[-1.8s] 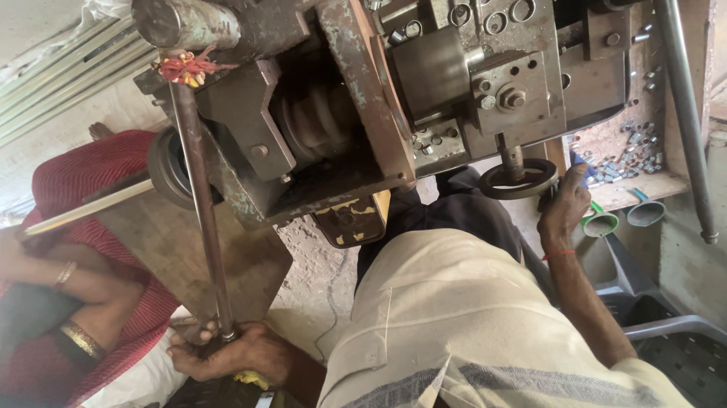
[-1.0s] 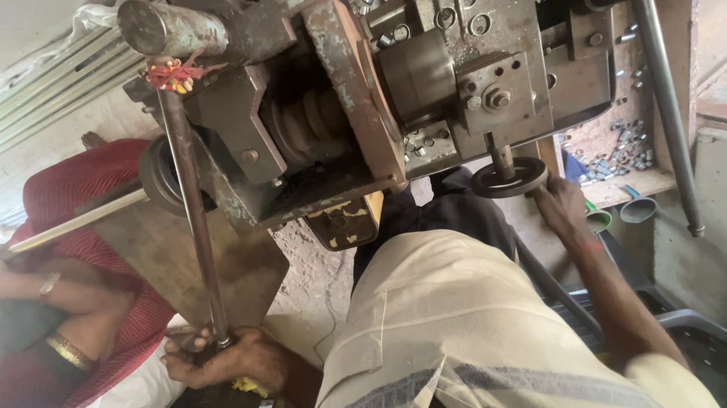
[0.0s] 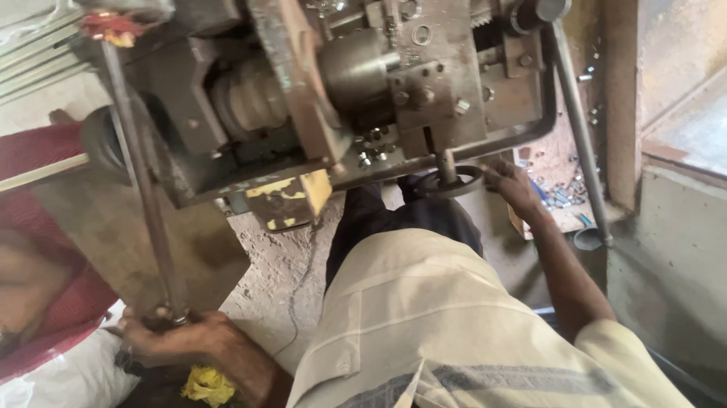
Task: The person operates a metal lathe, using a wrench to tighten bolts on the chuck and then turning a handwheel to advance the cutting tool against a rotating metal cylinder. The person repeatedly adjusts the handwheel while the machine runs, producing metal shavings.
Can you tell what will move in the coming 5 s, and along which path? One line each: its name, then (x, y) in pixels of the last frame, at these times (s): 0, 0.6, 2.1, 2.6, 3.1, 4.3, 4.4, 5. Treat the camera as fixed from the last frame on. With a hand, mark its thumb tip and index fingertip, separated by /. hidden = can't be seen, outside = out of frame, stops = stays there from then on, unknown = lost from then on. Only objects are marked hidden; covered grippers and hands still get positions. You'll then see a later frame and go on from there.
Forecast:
long steel lever with red tassel: (143, 187) (131, 185) (169, 177) (168, 178) (161, 181) (149, 179) (146, 179) (130, 186)
small steel wrench: hidden hidden outside (577, 49) (592, 155) hidden hidden hidden
left hand: (124, 325)/(128, 320) (143, 316)/(170, 308) (150, 321)/(164, 301) (149, 318)/(160, 304) (145, 317)/(156, 302) (115, 335)/(133, 312) (106, 344)/(122, 317) (66, 344)/(95, 325)
right hand: (484, 171)/(480, 170) (486, 111)/(491, 114) outside unknown

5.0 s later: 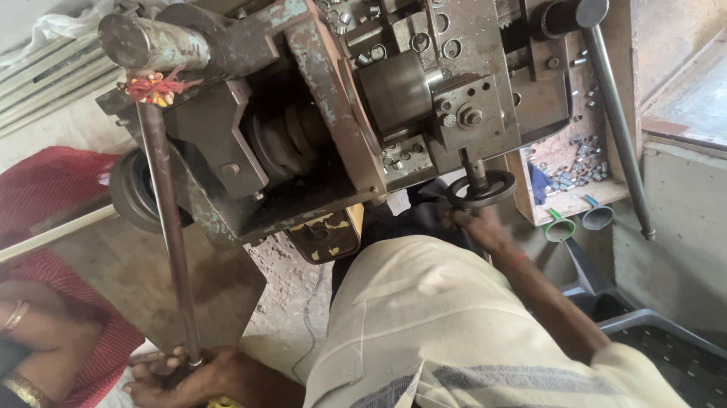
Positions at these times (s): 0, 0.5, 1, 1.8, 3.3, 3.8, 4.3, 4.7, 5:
left hand: (131, 392)/(154, 369) (130, 390)/(144, 370) (133, 388)/(152, 363) (134, 386)/(162, 374) (139, 389)/(146, 366) (123, 377)/(131, 371) (123, 382)/(127, 369) (126, 385)/(132, 364) (125, 389)/(131, 368)
right hand: (454, 214)/(448, 211) (455, 210)/(455, 213) (506, 191)/(481, 205) (538, 179)/(501, 201) (466, 197)/(468, 192) (478, 207)/(471, 197) (496, 189)/(479, 197) (533, 179)/(502, 203) (534, 172)/(511, 202)

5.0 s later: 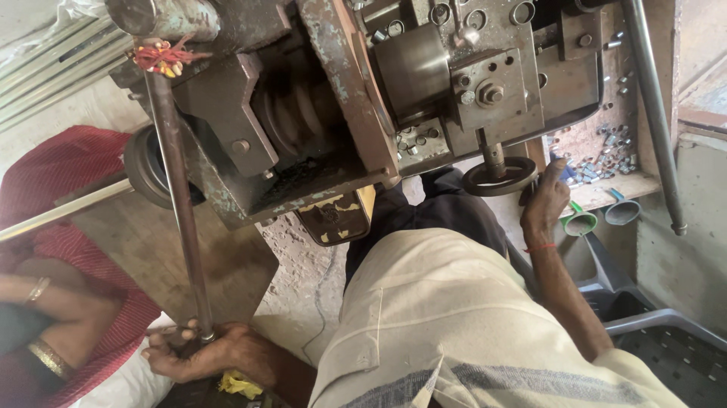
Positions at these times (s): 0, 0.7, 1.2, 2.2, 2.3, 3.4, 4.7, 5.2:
left hand: (144, 357)/(150, 337) (141, 360)/(159, 338) (145, 360)/(154, 339) (146, 357)/(156, 337) (146, 358)/(156, 335) (159, 360)/(159, 344) (145, 359)/(162, 334) (147, 359)/(155, 341)
right hand: (565, 160)/(536, 191) (488, 206)/(482, 214) (461, 203)/(467, 187) (562, 167)/(530, 195) (562, 166)/(531, 195) (497, 181)/(496, 175) (563, 166)/(534, 199) (566, 157)/(532, 188)

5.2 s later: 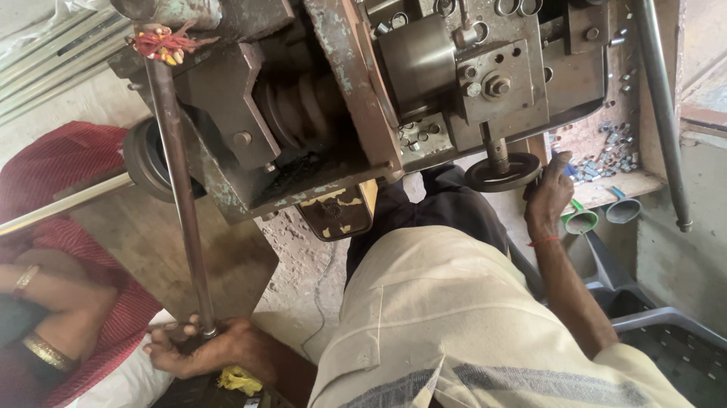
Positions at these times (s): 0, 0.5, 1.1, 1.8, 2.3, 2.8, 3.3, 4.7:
right hand: (570, 155)/(535, 186) (523, 174)/(516, 178) (485, 190)/(483, 176) (538, 170)/(513, 178) (567, 158)/(537, 191) (472, 185)/(476, 173) (492, 177)/(494, 174) (566, 159)/(537, 191)

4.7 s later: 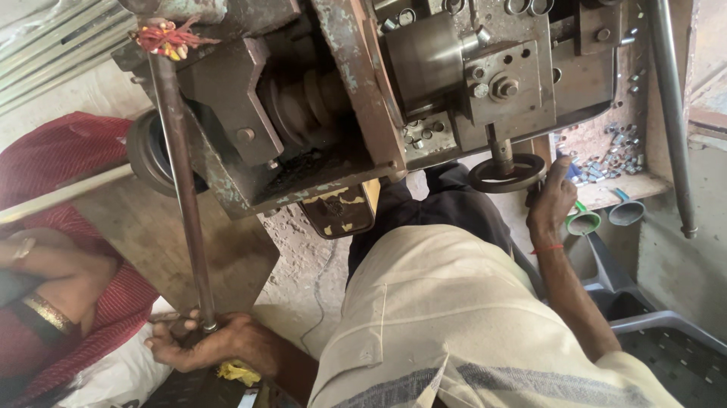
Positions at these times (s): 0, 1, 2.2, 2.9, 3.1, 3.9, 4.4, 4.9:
right hand: (570, 159)/(540, 190) (491, 182)/(489, 180) (562, 164)/(534, 194) (472, 185)/(474, 173) (525, 187)/(521, 187) (521, 188)/(518, 178) (543, 168)/(515, 175) (562, 159)/(531, 192)

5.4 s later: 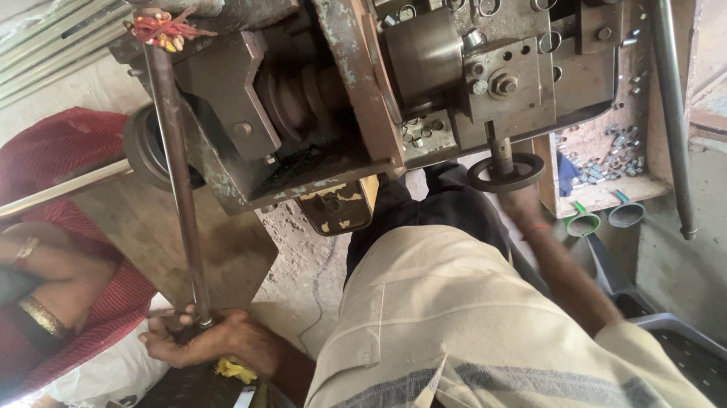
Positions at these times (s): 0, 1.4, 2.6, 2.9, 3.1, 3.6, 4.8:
right hand: (492, 170)/(492, 166) (544, 169)/(515, 183) (525, 182)/(519, 182) (486, 179)/(487, 176) (489, 178)/(490, 175) (473, 190)/(477, 190) (462, 183)/(469, 180)

